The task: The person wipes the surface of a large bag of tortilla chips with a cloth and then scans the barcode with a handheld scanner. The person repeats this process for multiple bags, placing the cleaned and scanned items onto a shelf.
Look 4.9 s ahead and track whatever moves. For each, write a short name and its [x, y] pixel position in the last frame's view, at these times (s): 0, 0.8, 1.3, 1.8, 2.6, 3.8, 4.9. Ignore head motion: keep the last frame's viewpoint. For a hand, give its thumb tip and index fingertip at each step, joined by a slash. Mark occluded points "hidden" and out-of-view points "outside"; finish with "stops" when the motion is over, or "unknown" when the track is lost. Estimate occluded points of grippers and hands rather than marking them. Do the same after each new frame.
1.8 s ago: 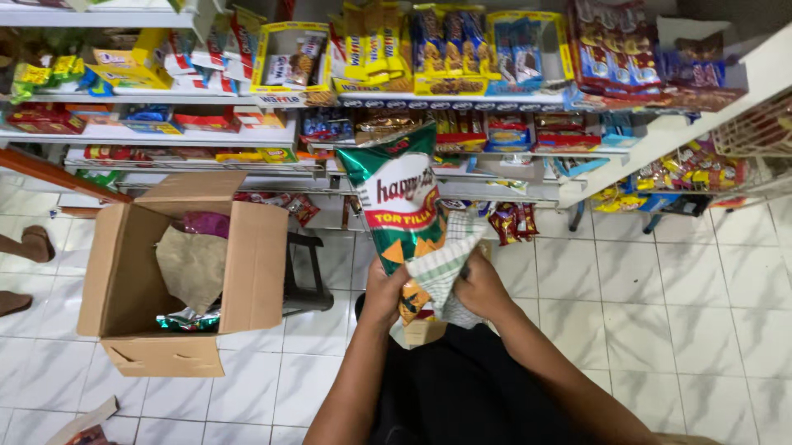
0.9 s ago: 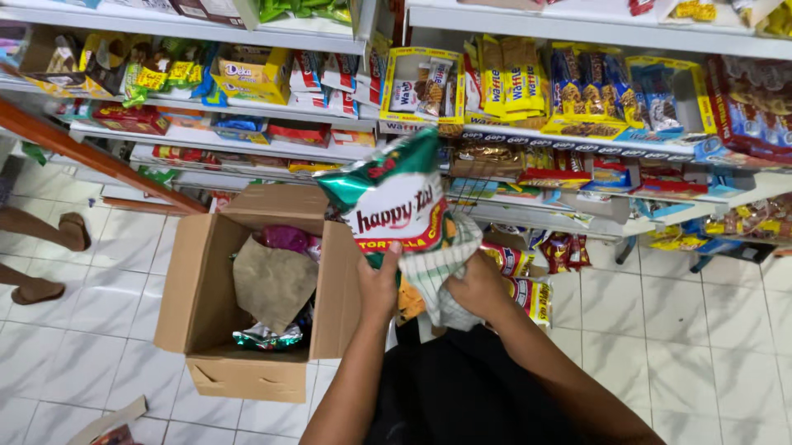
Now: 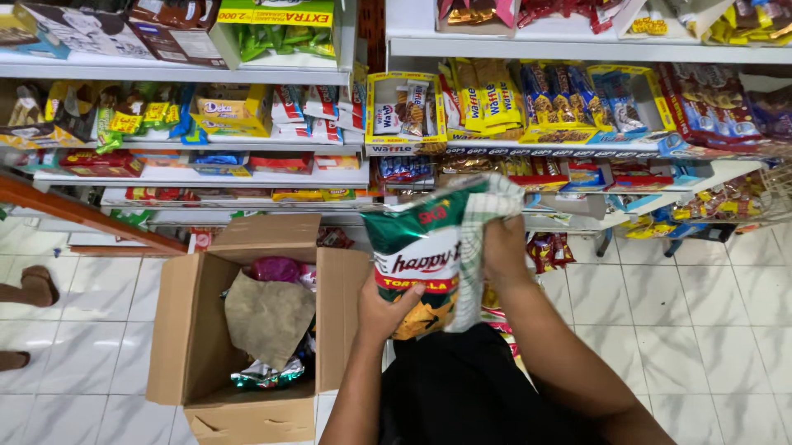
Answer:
green Happy Tos tortilla chips bag: [423, 260] [474, 289] [510, 303] [539, 315] [550, 320] [435, 250] [414, 247]
white cloth with green checks: [483, 235] [573, 246] [564, 282] [582, 271] [578, 275] [487, 287] [453, 318]
left hand: [422, 288]/[406, 266] [462, 305]/[458, 273] [510, 325]/[502, 286] [541, 331]/[521, 292] [558, 336]/[529, 293] [435, 271]/[432, 264] [414, 281]/[415, 273]
right hand: [485, 208]/[479, 191] [580, 252]/[564, 235] [568, 263]/[560, 256] [574, 256]/[566, 255] [591, 239]/[576, 249] [477, 263]/[470, 225] [446, 286]/[442, 265]

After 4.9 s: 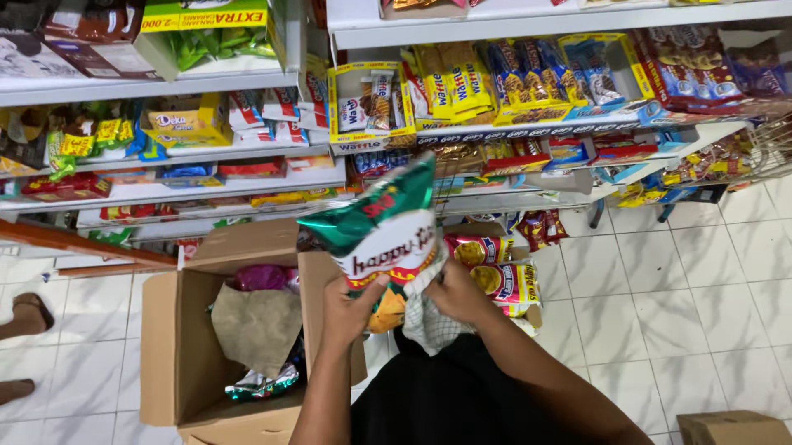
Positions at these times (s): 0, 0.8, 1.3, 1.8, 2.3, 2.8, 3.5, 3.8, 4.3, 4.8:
green Happy Tos tortilla chips bag: [384, 245] [421, 285] [398, 272] [353, 270] [345, 267] [398, 253] [440, 287] [422, 281] [384, 248] [402, 245]
white cloth with green checks: [431, 311] [463, 257] [429, 320] [427, 312] [434, 292] [413, 286] [482, 287] [481, 324] [498, 264] [442, 255]
left hand: [386, 279]/[386, 271] [388, 267]/[396, 249] [332, 235]/[358, 227] [263, 235]/[283, 229] [291, 269]/[297, 255] [380, 261]/[388, 256] [406, 283]/[425, 273] [373, 265]/[394, 259] [328, 265]/[348, 241] [362, 270]/[387, 245]
right hand: [420, 280]/[416, 260] [475, 215]/[463, 222] [415, 323]/[404, 292] [415, 301]/[410, 290] [429, 260]/[432, 275] [411, 317]/[400, 280] [451, 258]/[448, 253] [470, 291]/[462, 284] [526, 250]/[517, 269] [397, 284]/[412, 239]

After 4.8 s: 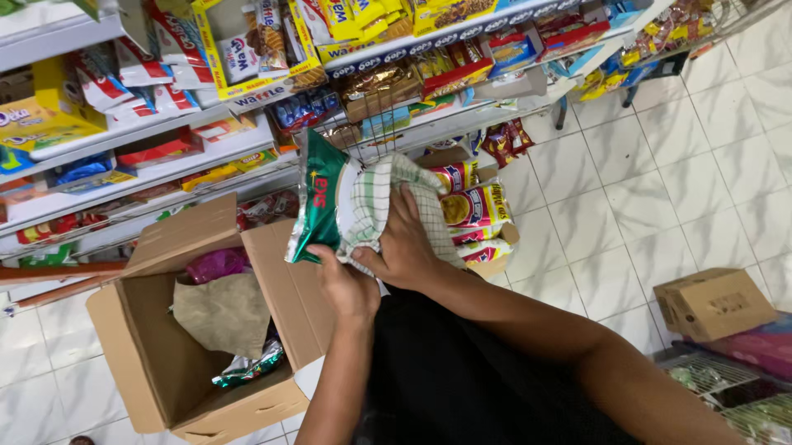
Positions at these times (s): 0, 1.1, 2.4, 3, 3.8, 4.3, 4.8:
green Happy Tos tortilla chips bag: [349, 205] [340, 212] [356, 262] [358, 242] [387, 260] [380, 247] [345, 241]
white cloth with green checks: [394, 208] [451, 202] [356, 206] [381, 238] [417, 192] [430, 159] [405, 256]
left hand: [308, 244]/[333, 209] [255, 251]/[281, 211] [322, 251]/[354, 232] [323, 236]/[361, 216] [349, 247]/[398, 234] [370, 275]/[355, 212] [294, 229]/[304, 214]
right hand: [350, 251]/[358, 197] [447, 183]/[437, 183] [340, 256]/[327, 225] [368, 287]/[357, 234] [408, 167]/[399, 164] [419, 165]/[419, 141] [385, 276]/[375, 227]

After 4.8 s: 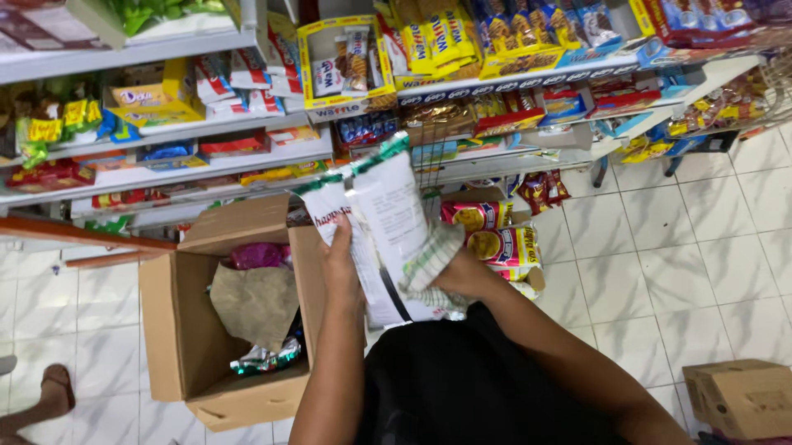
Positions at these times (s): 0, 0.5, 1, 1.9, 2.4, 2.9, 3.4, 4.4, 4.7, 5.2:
green Happy Tos tortilla chips bag: [384, 237] [383, 245] [408, 263] [407, 286] [418, 287] [417, 290] [412, 296] [412, 295] [419, 280] [475, 269]
white cloth with green checks: [436, 262] [429, 275] [452, 189] [450, 232] [471, 227] [454, 218] [451, 222] [455, 235] [479, 246] [535, 232]
left hand: [342, 218]/[351, 207] [344, 227]/[353, 218] [397, 256]/[404, 250] [412, 272]/[406, 256] [436, 277]/[421, 256] [439, 282]/[424, 255] [429, 281]/[421, 251] [419, 277]/[414, 260] [422, 263]/[418, 250] [477, 250]/[471, 236]
right hand: [414, 277]/[412, 230] [410, 292]/[406, 239] [448, 191]/[452, 169] [445, 246]/[436, 229] [457, 232]/[452, 222] [453, 223]/[449, 218] [443, 229]/[434, 229] [451, 246]/[444, 235] [473, 246]/[459, 227] [527, 237]/[519, 221]

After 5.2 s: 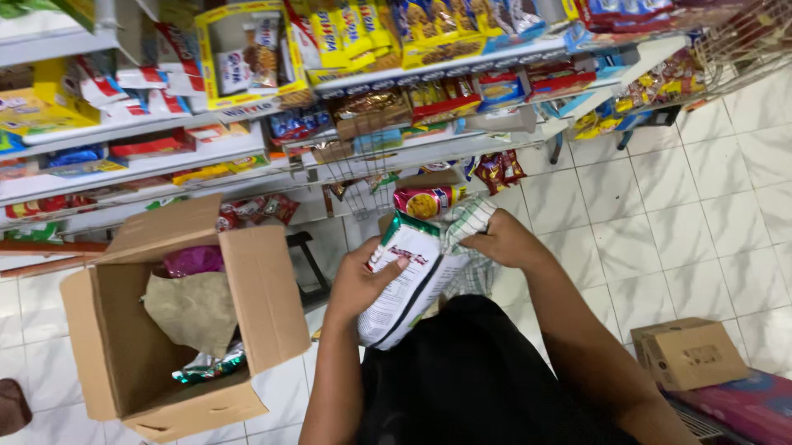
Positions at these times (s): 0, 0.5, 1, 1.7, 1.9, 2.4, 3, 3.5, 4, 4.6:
green Happy Tos tortilla chips bag: [408, 279] [477, 268] [522, 266] [482, 266] [460, 271] [394, 278] [358, 253] [374, 239] [365, 224] [331, 190]
white cloth with green checks: [470, 237] [545, 231] [595, 233] [530, 223] [509, 217] [428, 243] [411, 232] [416, 251] [421, 249] [416, 256]
left hand: [406, 262]/[402, 246] [474, 250]/[470, 234] [517, 237]/[515, 227] [458, 241]/[460, 235] [439, 244]/[442, 239] [376, 281]/[366, 259] [341, 256]/[346, 241] [342, 228]/[352, 225] [358, 233]/[351, 220] [323, 208]/[319, 194]
right hand: [462, 243]/[454, 226] [543, 212]/[537, 202] [583, 238]/[584, 223] [517, 228]/[508, 224] [500, 217]/[498, 225] [422, 250]/[426, 252] [399, 240]/[395, 233] [410, 259]/[408, 264] [405, 256]/[403, 264] [414, 247]/[411, 250]

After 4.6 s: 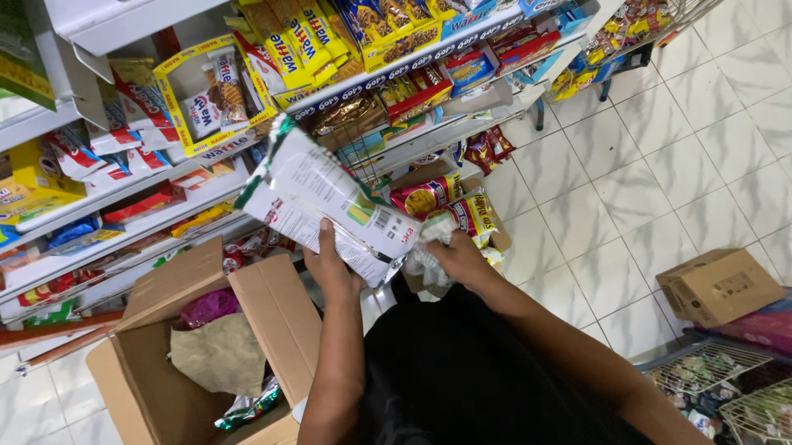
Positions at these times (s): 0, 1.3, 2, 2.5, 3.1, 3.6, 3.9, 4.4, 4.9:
green Happy Tos tortilla chips bag: [332, 204] [421, 269] [411, 279] [408, 275] [404, 276] [390, 269] [382, 267] [405, 261] [414, 262]
white cloth with green checks: [431, 250] [454, 229] [437, 227] [452, 235] [455, 245] [448, 233] [442, 233] [464, 230] [459, 204]
left hand: [329, 224]/[321, 211] [442, 276]/[423, 231] [427, 268]/[414, 239] [421, 262]/[407, 238] [415, 252]/[404, 235] [381, 247]/[377, 233] [365, 242]/[362, 229] [374, 230]/[376, 222] [376, 231]/[383, 225]
right hand: [427, 241]/[424, 244] [446, 233]/[439, 222] [438, 237]/[424, 224] [453, 238]/[444, 238] [454, 237]/[445, 232] [440, 217]/[434, 210] [435, 214]/[428, 207] [452, 224]/[444, 217] [448, 207]/[437, 207]

